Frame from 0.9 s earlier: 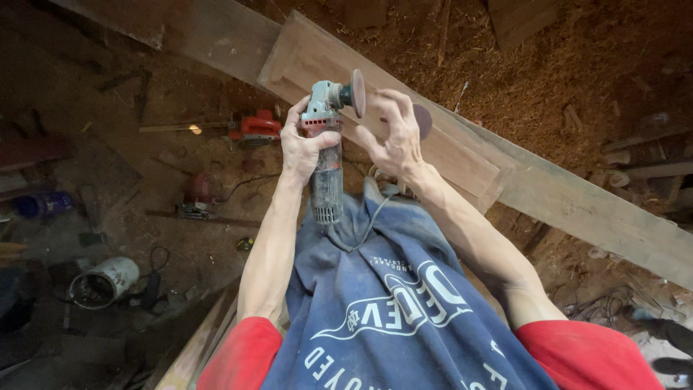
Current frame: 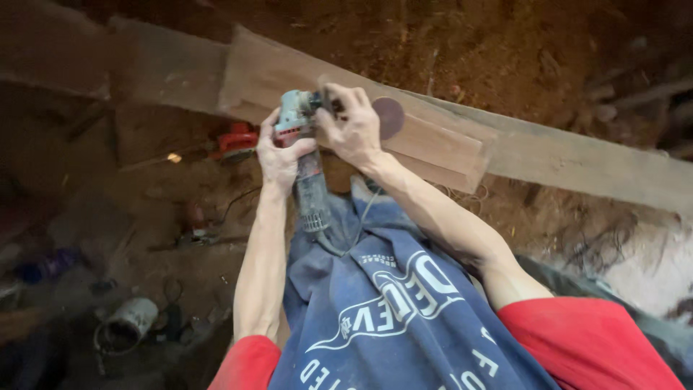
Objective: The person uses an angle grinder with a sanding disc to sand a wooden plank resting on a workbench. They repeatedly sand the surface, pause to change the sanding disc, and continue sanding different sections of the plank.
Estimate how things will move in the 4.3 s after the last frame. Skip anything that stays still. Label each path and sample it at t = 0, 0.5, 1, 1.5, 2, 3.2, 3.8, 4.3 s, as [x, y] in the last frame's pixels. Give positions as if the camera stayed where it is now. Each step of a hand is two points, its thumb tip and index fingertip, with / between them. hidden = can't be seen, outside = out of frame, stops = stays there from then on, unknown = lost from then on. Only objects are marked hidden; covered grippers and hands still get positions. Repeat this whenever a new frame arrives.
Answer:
angle grinder: [304, 160] [309, 161] [296, 162] [290, 170] [297, 174] [293, 172] [304, 160] [311, 168]
black-backed sanding disc: [325, 100] [347, 98] [334, 100] [277, 91] stops
yellow-rimmed sanding disc: [387, 117] [387, 117] [369, 110] [350, 103] [352, 104] [362, 100] [355, 100] [352, 103]
left hand: [312, 145]/[283, 111] [319, 144]/[288, 107] [307, 147]/[271, 112] [305, 157]/[266, 121] [315, 162]/[277, 114] [313, 168]/[285, 115] [323, 157]/[292, 104] [329, 159]/[295, 110]
right hand: [320, 116]/[331, 92] [360, 106]/[369, 79] [349, 105]/[353, 84] [345, 116]/[350, 92] [348, 107]/[351, 91] [371, 113]/[360, 125] [402, 102]/[379, 99] [368, 126]/[353, 120]

